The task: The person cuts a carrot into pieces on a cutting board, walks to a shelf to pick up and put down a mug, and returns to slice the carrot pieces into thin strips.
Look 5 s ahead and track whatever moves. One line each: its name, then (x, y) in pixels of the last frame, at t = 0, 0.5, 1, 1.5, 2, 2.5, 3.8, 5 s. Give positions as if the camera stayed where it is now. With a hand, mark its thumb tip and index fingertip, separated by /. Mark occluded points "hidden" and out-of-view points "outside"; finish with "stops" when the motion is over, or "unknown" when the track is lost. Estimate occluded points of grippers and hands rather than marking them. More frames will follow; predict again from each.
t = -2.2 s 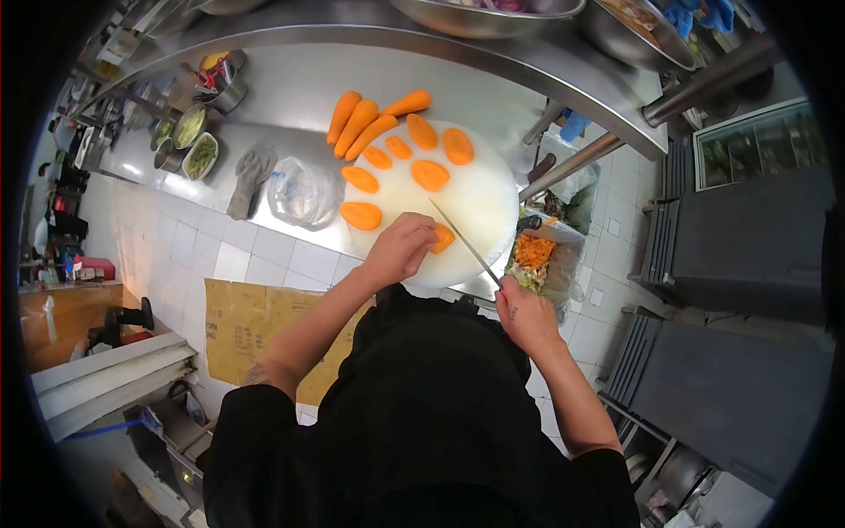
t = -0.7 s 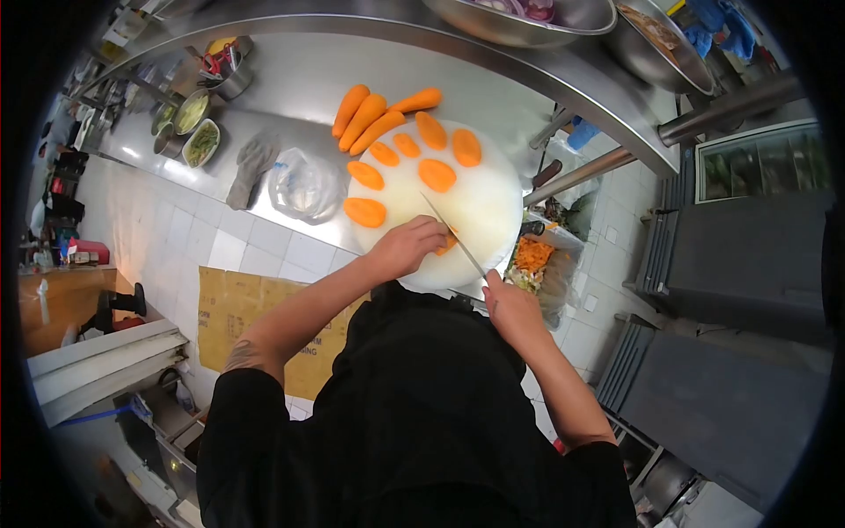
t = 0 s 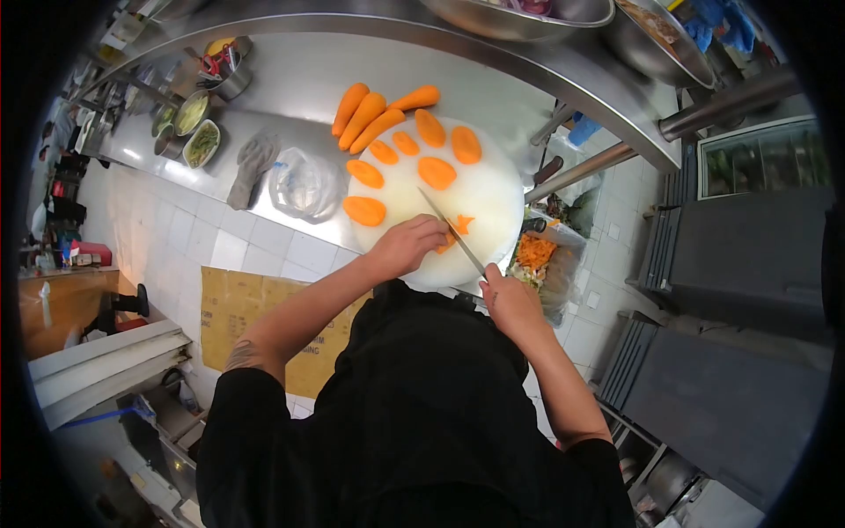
red-handled chef's knife: (462, 243) (461, 245) (462, 246) (463, 249) (455, 245) (454, 246) (451, 247) (450, 256)
right hand: (484, 284)/(492, 280) (479, 284)/(487, 281) (481, 286)/(490, 281) (486, 292)/(496, 287) (474, 280)/(483, 276) (470, 283)/(480, 280) (469, 282)/(480, 280) (463, 291)/(476, 287)

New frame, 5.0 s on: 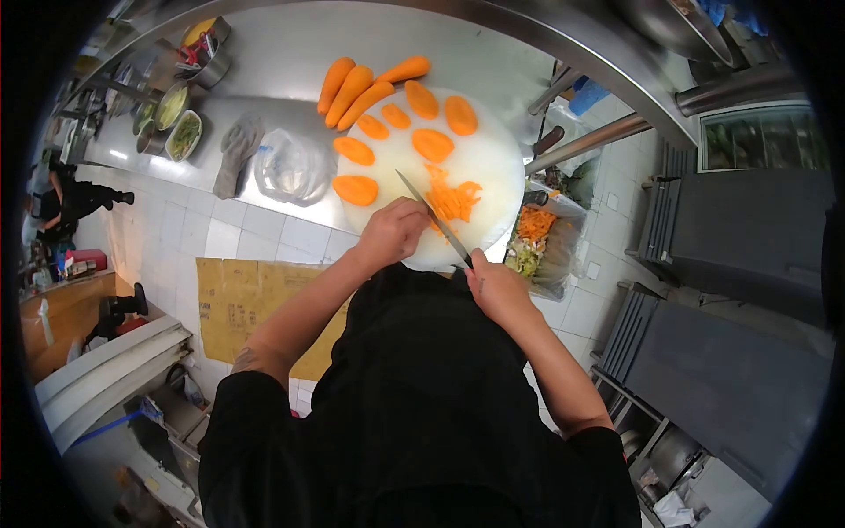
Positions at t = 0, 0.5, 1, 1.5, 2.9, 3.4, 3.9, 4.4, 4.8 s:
red-handled chef's knife: (449, 234) (446, 230) (486, 214) (470, 229) (478, 227) (499, 252) (562, 300) (460, 267) (479, 240)
oval carrot slice stack: (355, 190) (355, 190) (355, 190) (355, 190) (355, 190) (355, 190) (355, 190) (358, 192) (395, 214)
left hand: (417, 226)/(423, 226) (417, 227)/(421, 225) (421, 234)/(427, 226) (432, 224)/(441, 218) (434, 238)/(437, 228) (470, 254)/(486, 226) (441, 226)/(452, 187) (352, 211)/(360, 175) (386, 229)/(402, 203)
right hand: (464, 270)/(477, 265) (463, 268)/(478, 264) (504, 259)/(516, 250) (496, 267)/(505, 261) (503, 270)/(518, 254) (517, 289)/(535, 272) (566, 323)/(576, 305) (494, 300)/(493, 293) (507, 279)/(507, 277)

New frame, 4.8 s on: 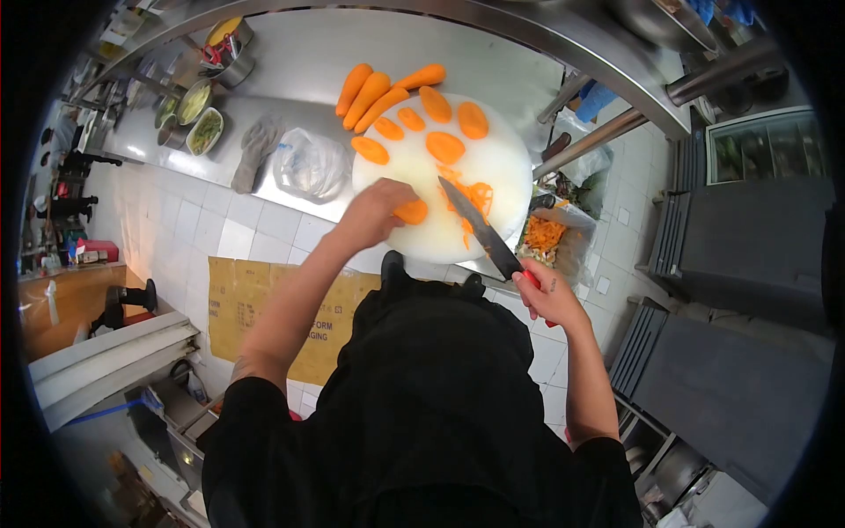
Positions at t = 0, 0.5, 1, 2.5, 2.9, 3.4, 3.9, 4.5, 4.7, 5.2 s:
red-handled chef's knife: (487, 238) (501, 229) (498, 239) (509, 251) (510, 254) (505, 244) (507, 246) (473, 251) (482, 237) (462, 225)
oval carrot slice stack: (407, 210) (417, 214) (417, 214) (417, 214) (417, 214) (417, 214) (417, 214) (418, 215) (425, 216) (434, 220)
left hand: (397, 224)/(414, 199) (450, 246)/(464, 216) (426, 231)/(424, 225) (474, 510)/outside outside/(542, 469) outside/(538, 469) (545, 492)/(591, 488) (407, 233)/(411, 212) (413, 232)/(418, 212) (423, 232)/(437, 225)
right hand: (514, 276)/(514, 275) (513, 272)/(512, 272) (520, 287)/(522, 283) (525, 301)/(527, 294) (526, 304)/(527, 297) (525, 294)/(526, 286) (535, 293)/(534, 283) (495, 294)/(500, 295) (506, 280)/(512, 276) (491, 266)/(499, 260)

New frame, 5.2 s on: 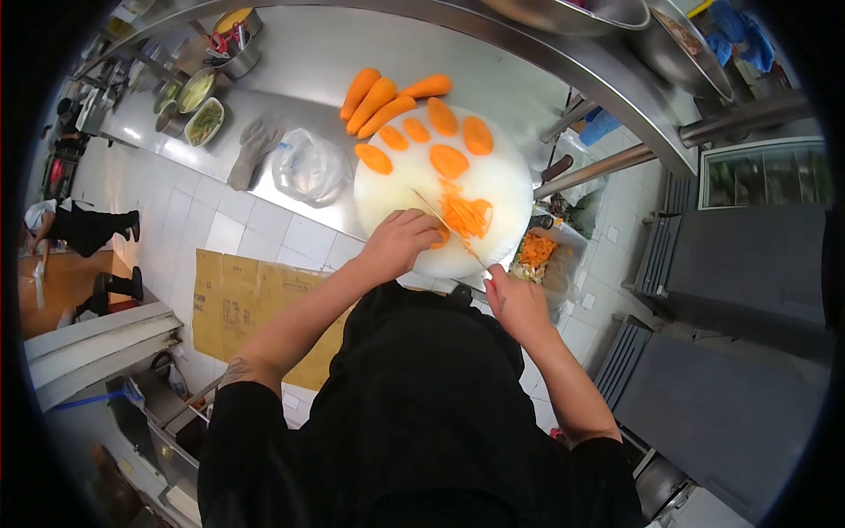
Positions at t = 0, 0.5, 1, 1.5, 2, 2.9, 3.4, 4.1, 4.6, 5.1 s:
red-handled chef's knife: (462, 242) (457, 239) (451, 236) (447, 235) (446, 239) (438, 236) (448, 236) (432, 237) (438, 246) (430, 240)
left hand: (422, 247)/(437, 241) (414, 244)/(435, 240) (415, 244)/(433, 241) (415, 244)/(431, 240) (416, 242)/(427, 241) (419, 242)/(422, 241) (409, 240)/(419, 239) stops
right hand: (488, 284)/(496, 279) (482, 281)/(490, 277) (477, 277)/(487, 272) (470, 274)/(480, 268) (466, 277)/(476, 270) (461, 273)/(472, 267) (469, 274)/(481, 268) (453, 273)/(464, 267) (459, 282)/(472, 276) (447, 275)/(461, 271)

